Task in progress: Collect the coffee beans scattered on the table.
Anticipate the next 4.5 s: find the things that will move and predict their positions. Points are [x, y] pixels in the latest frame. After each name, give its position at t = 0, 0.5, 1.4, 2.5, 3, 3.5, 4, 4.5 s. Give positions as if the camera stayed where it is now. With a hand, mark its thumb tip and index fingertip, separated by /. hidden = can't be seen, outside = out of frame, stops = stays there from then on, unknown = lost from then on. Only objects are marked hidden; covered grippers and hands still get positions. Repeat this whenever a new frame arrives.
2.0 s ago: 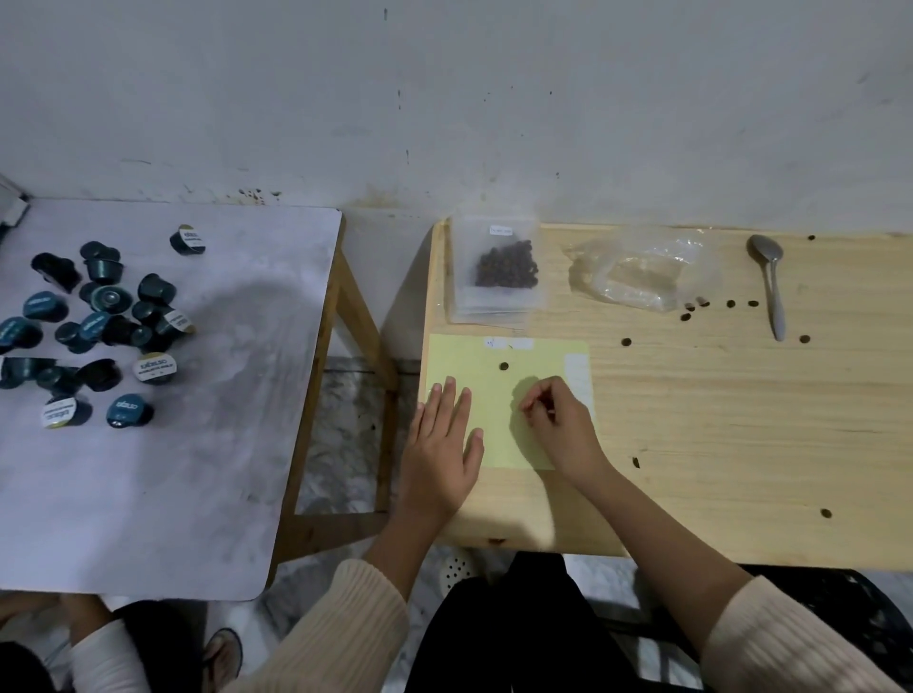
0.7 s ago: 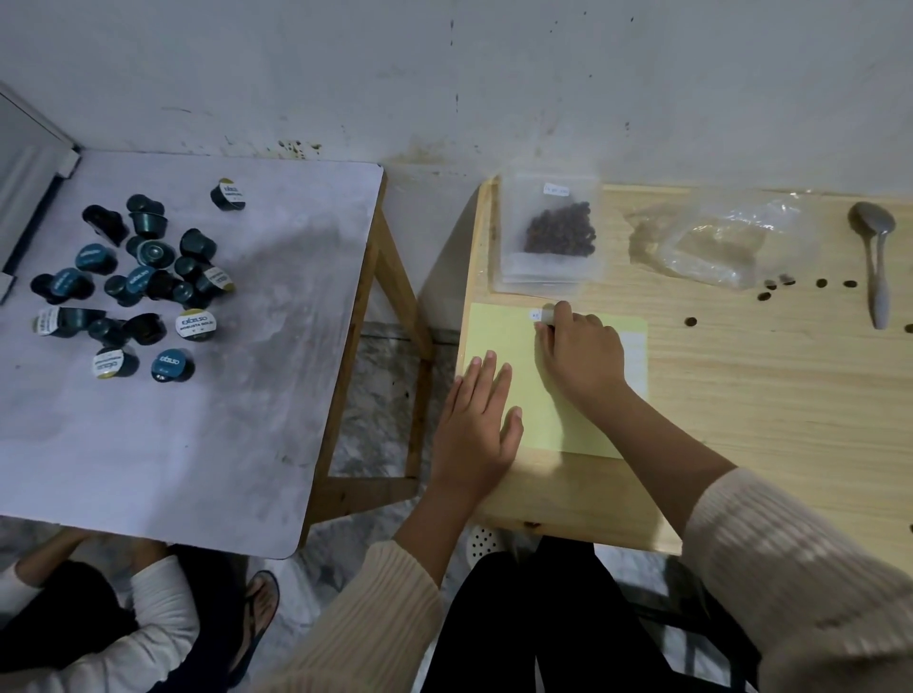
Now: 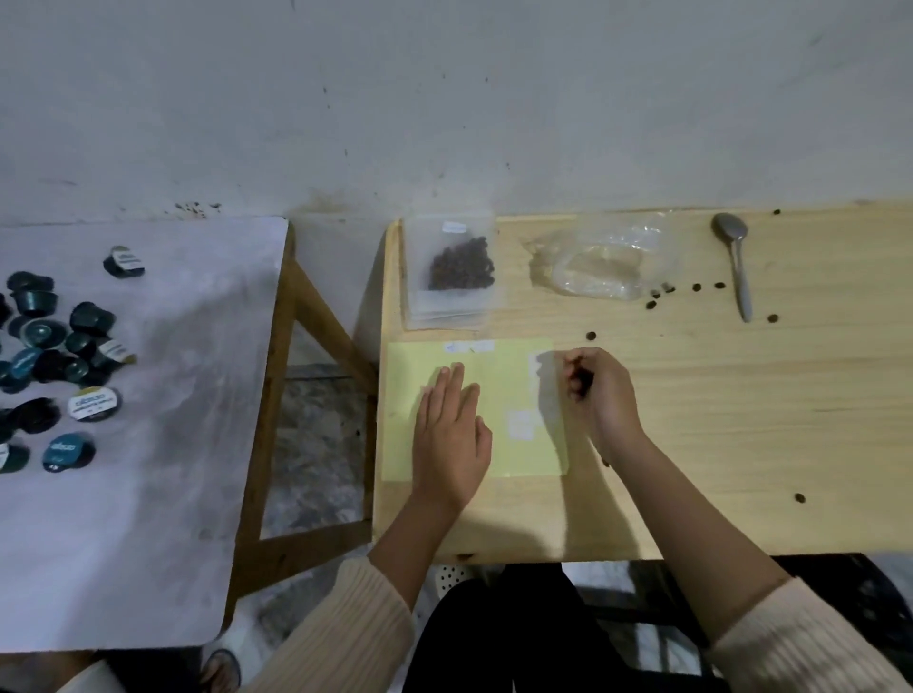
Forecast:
left hand: [475, 418]/[473, 396] [526, 387]/[513, 355] [523, 387]/[510, 352] [501, 368]/[466, 340] [504, 366]/[476, 346] [541, 411]/[525, 376] [532, 425]/[516, 385] [633, 390]/[609, 359]
right hand: [583, 365]/[565, 363] [590, 337]/[596, 320] [582, 315]/[555, 310] [502, 226]/[495, 227] [548, 293]/[548, 299] [638, 444]/[638, 463] [617, 454]/[611, 454] [742, 427]/[738, 439]

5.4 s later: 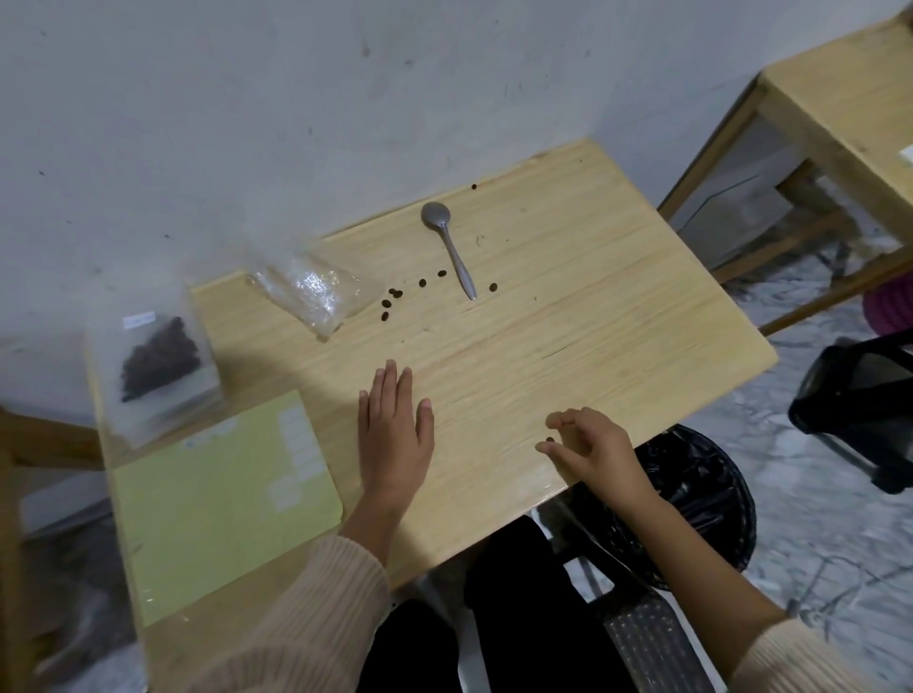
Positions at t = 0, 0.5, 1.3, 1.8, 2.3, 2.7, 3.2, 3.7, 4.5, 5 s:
left hand: [421, 400]/[405, 374] [421, 398]/[405, 372] [387, 368]/[355, 352] stops
right hand: [539, 449]/[544, 430] [541, 396]/[539, 411] [396, 295]/[401, 290] [398, 293]/[408, 298] [423, 310]/[425, 313] [436, 303]/[432, 312] [405, 296]/[398, 313] [382, 302]/[380, 302] [428, 306]/[425, 318] [401, 296]/[416, 312]

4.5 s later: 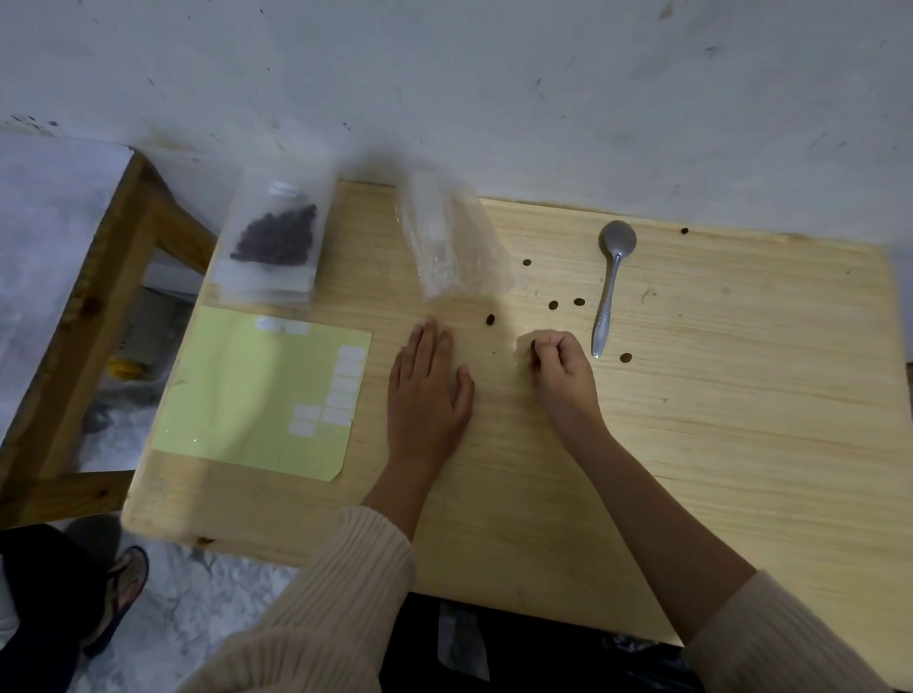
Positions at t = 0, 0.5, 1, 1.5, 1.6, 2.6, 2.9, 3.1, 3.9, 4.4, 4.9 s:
left hand: [462, 370]/[445, 332] [461, 370]/[444, 331] [460, 370]/[444, 330] [463, 368]/[445, 324] [463, 368]/[445, 324] [496, 359]/[462, 321] stops
right hand: [542, 338]/[530, 350] [521, 311]/[524, 339] [488, 319]/[498, 302] [498, 320]/[499, 326] [525, 317]/[521, 327] [578, 278]/[553, 284] [551, 298]/[553, 285] [550, 299]/[549, 294] [560, 288]/[564, 299] [566, 282]/[564, 281] [559, 235]/[559, 273]

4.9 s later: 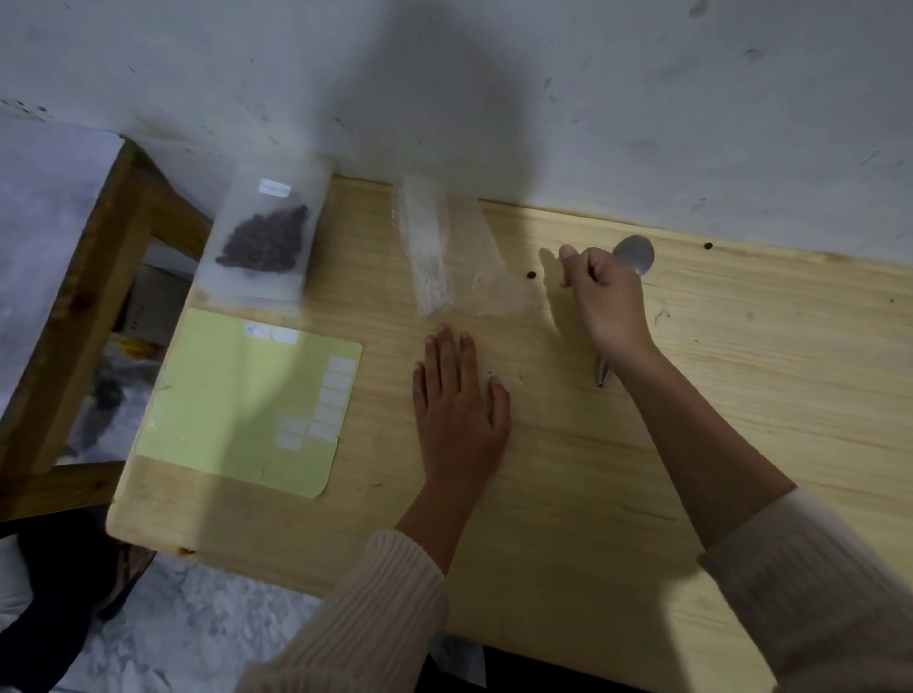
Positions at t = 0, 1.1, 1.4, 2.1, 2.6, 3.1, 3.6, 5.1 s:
left hand: [491, 379]/[459, 335] [490, 380]/[459, 339] [491, 379]/[459, 337] [492, 378]/[458, 335] [492, 381]/[461, 337] [500, 394]/[479, 345] [552, 393]/[544, 341] [574, 348]/[565, 305]
right hand: [567, 249]/[565, 290] [596, 315]/[593, 331] [601, 338]/[606, 365] [588, 316]/[585, 308] [612, 325]/[607, 338] [654, 423]/[635, 453] [667, 380]/[648, 382] [704, 312]/[716, 314]

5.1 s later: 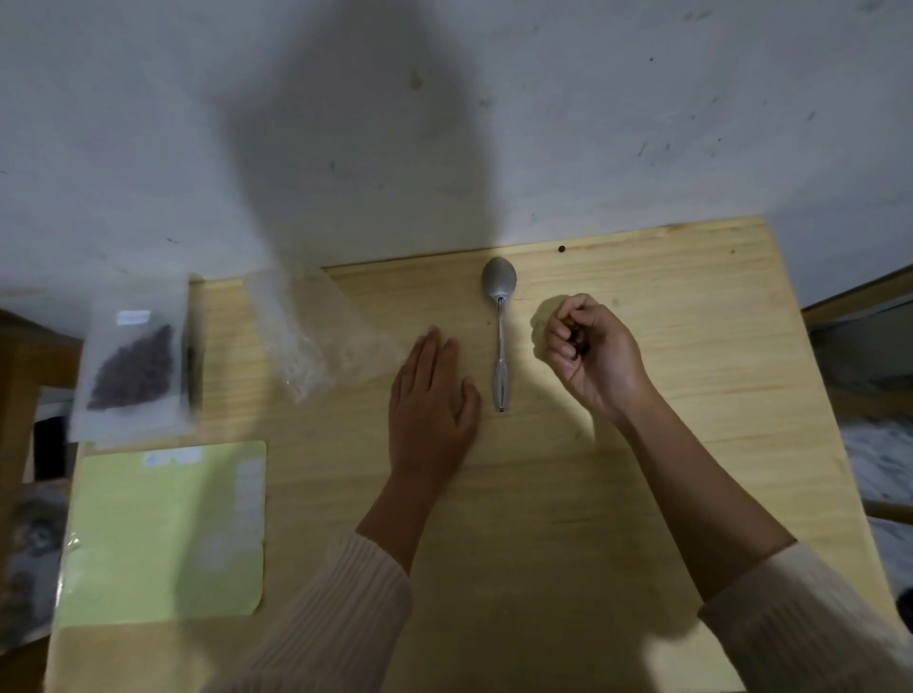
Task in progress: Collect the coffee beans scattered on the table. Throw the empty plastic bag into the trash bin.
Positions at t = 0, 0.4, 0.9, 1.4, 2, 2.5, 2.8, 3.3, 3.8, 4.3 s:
clear empty plastic bag: [314, 334] [314, 334] [314, 334] [314, 334] [314, 334] [314, 334] [303, 318] outside outside [725, 654]
left hand: [465, 382]/[449, 342] [468, 379]/[448, 338] [468, 381]/[447, 338] [468, 380]/[447, 338] [454, 388]/[453, 366] [292, 347]/[248, 308] [318, 350]/[272, 296] outside outside outside/[756, 690]
right hand: [565, 316]/[570, 318] [582, 257]/[574, 304] [572, 242]/[580, 245] [571, 237]/[579, 244] [597, 324]/[603, 329] [571, 384]/[579, 392] [621, 418]/[622, 427] outside outside outside

